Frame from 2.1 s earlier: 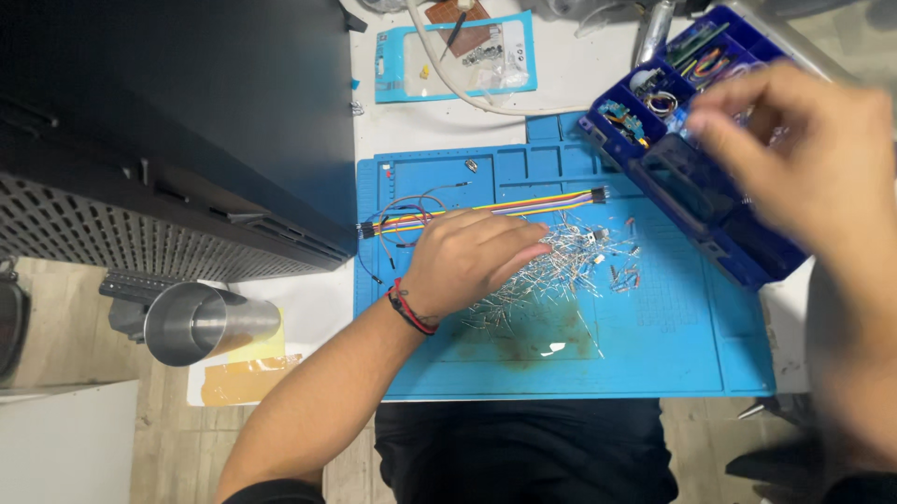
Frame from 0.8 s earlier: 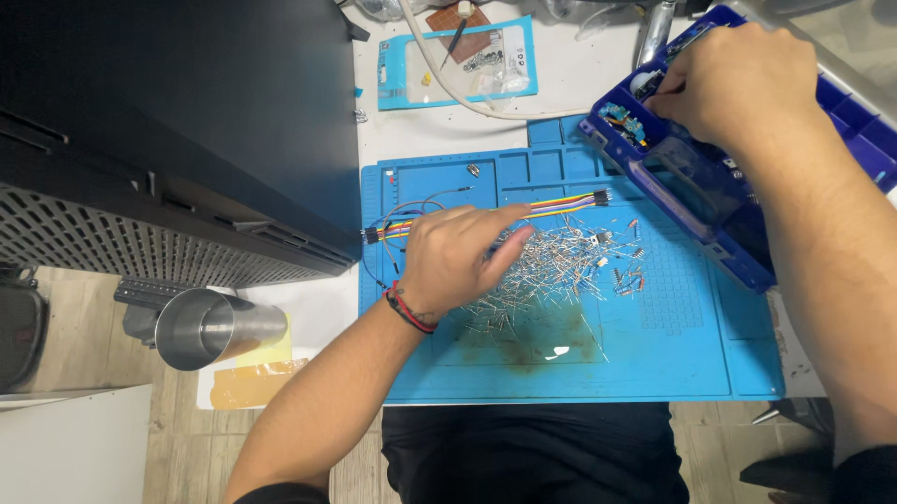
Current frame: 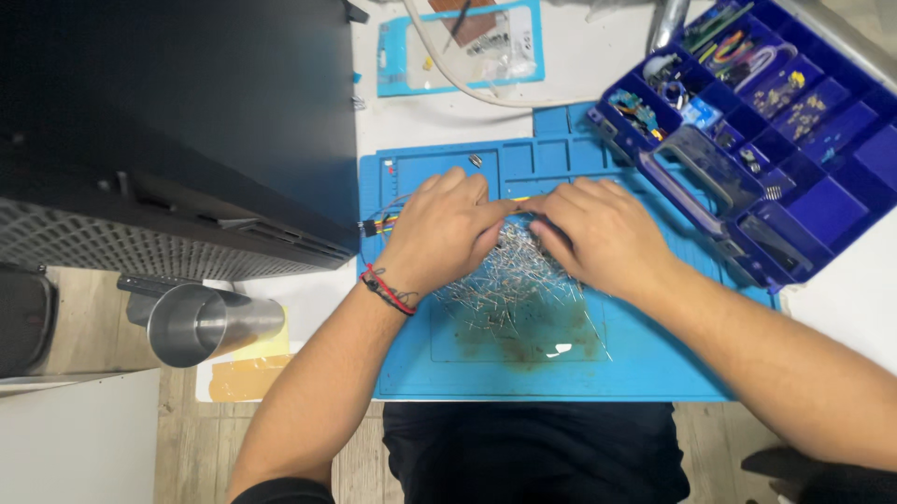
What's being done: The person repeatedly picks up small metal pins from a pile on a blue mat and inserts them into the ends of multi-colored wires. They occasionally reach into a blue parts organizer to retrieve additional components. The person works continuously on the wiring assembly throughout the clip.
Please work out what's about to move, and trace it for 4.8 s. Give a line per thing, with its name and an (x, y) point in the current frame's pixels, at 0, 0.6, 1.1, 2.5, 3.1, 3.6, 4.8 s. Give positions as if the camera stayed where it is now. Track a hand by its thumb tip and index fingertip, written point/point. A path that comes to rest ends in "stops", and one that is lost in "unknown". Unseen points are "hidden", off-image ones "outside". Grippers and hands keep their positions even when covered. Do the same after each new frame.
left hand: (500, 221)/(501, 216) (512, 210)/(505, 212) (527, 217)/(536, 203) (522, 213)/(536, 194) (536, 229)/(547, 223) (531, 223)/(546, 213) (529, 219)/(533, 215)
right hand: (539, 224)/(535, 212) (549, 218)/(541, 207) (553, 208)/(550, 204) (539, 229)/(538, 231) (552, 209)/(544, 210) (552, 212)/(546, 206) (555, 214)/(554, 198)

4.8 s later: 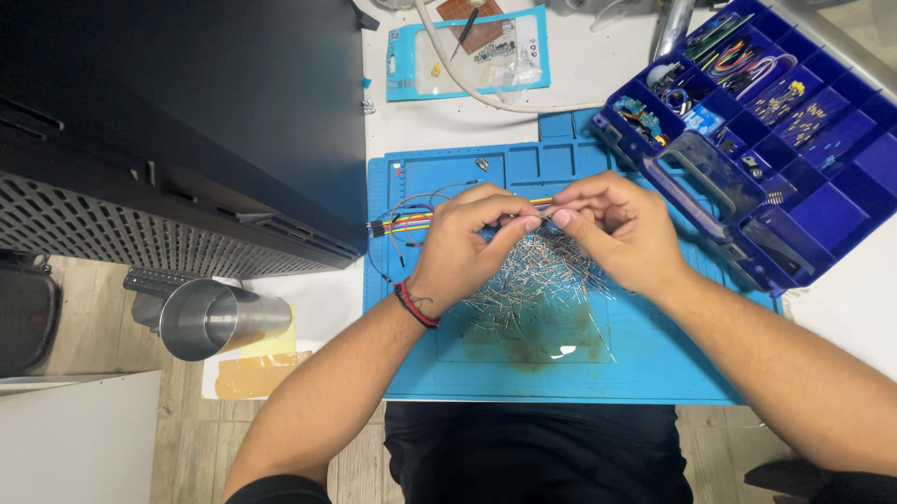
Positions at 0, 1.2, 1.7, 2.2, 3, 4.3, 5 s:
small electronic component with thin metal leads: (545, 214) (540, 210) (543, 206) (541, 209) (541, 212) (549, 219) (684, 84)
left hand: (534, 219)/(537, 214) (532, 217)/(532, 211) (527, 209)/(528, 203) (527, 214)/(528, 203) (529, 211)/(536, 206) (542, 222)/(543, 216) (532, 221)/(517, 165)
right hand: (559, 215)/(558, 199) (538, 237)/(547, 208) (555, 214)/(555, 184) (551, 216)/(546, 202) (547, 220)/(545, 214) (558, 214)/(549, 217) (707, 81)/(702, 75)

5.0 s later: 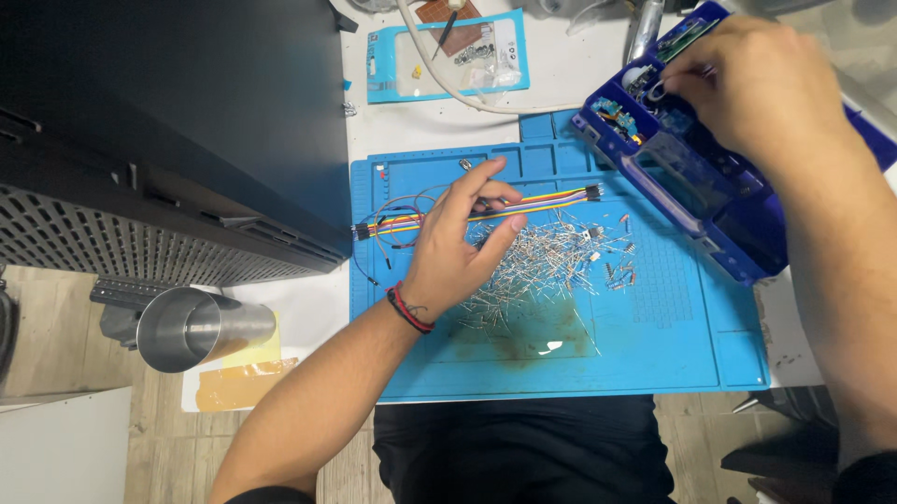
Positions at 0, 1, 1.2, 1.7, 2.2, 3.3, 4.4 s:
left hand: (517, 219)/(501, 164) (450, 201)/(487, 178) (425, 182)/(460, 183) (476, 244)/(478, 239) (476, 246)/(475, 242) (481, 243)/(480, 232) (492, 237)/(481, 240)
right hand: (678, 81)/(674, 75) (615, 141)/(605, 137) (519, 242)/(515, 227) (522, 241)/(514, 251) (524, 230)/(518, 228) (508, 246)/(512, 239) (528, 216)/(530, 215)

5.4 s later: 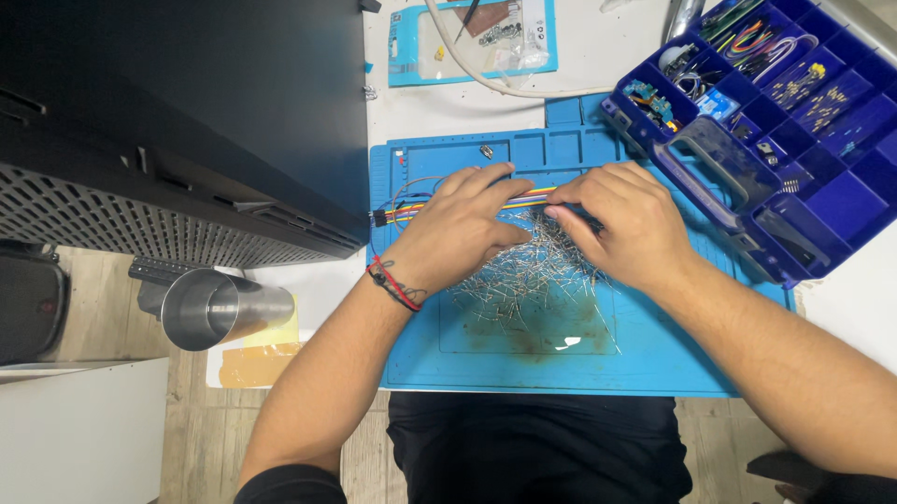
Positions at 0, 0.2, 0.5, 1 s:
left hand: (504, 249)/(523, 239) (513, 251)/(519, 242) (504, 246)/(513, 244) (507, 243)/(506, 232)

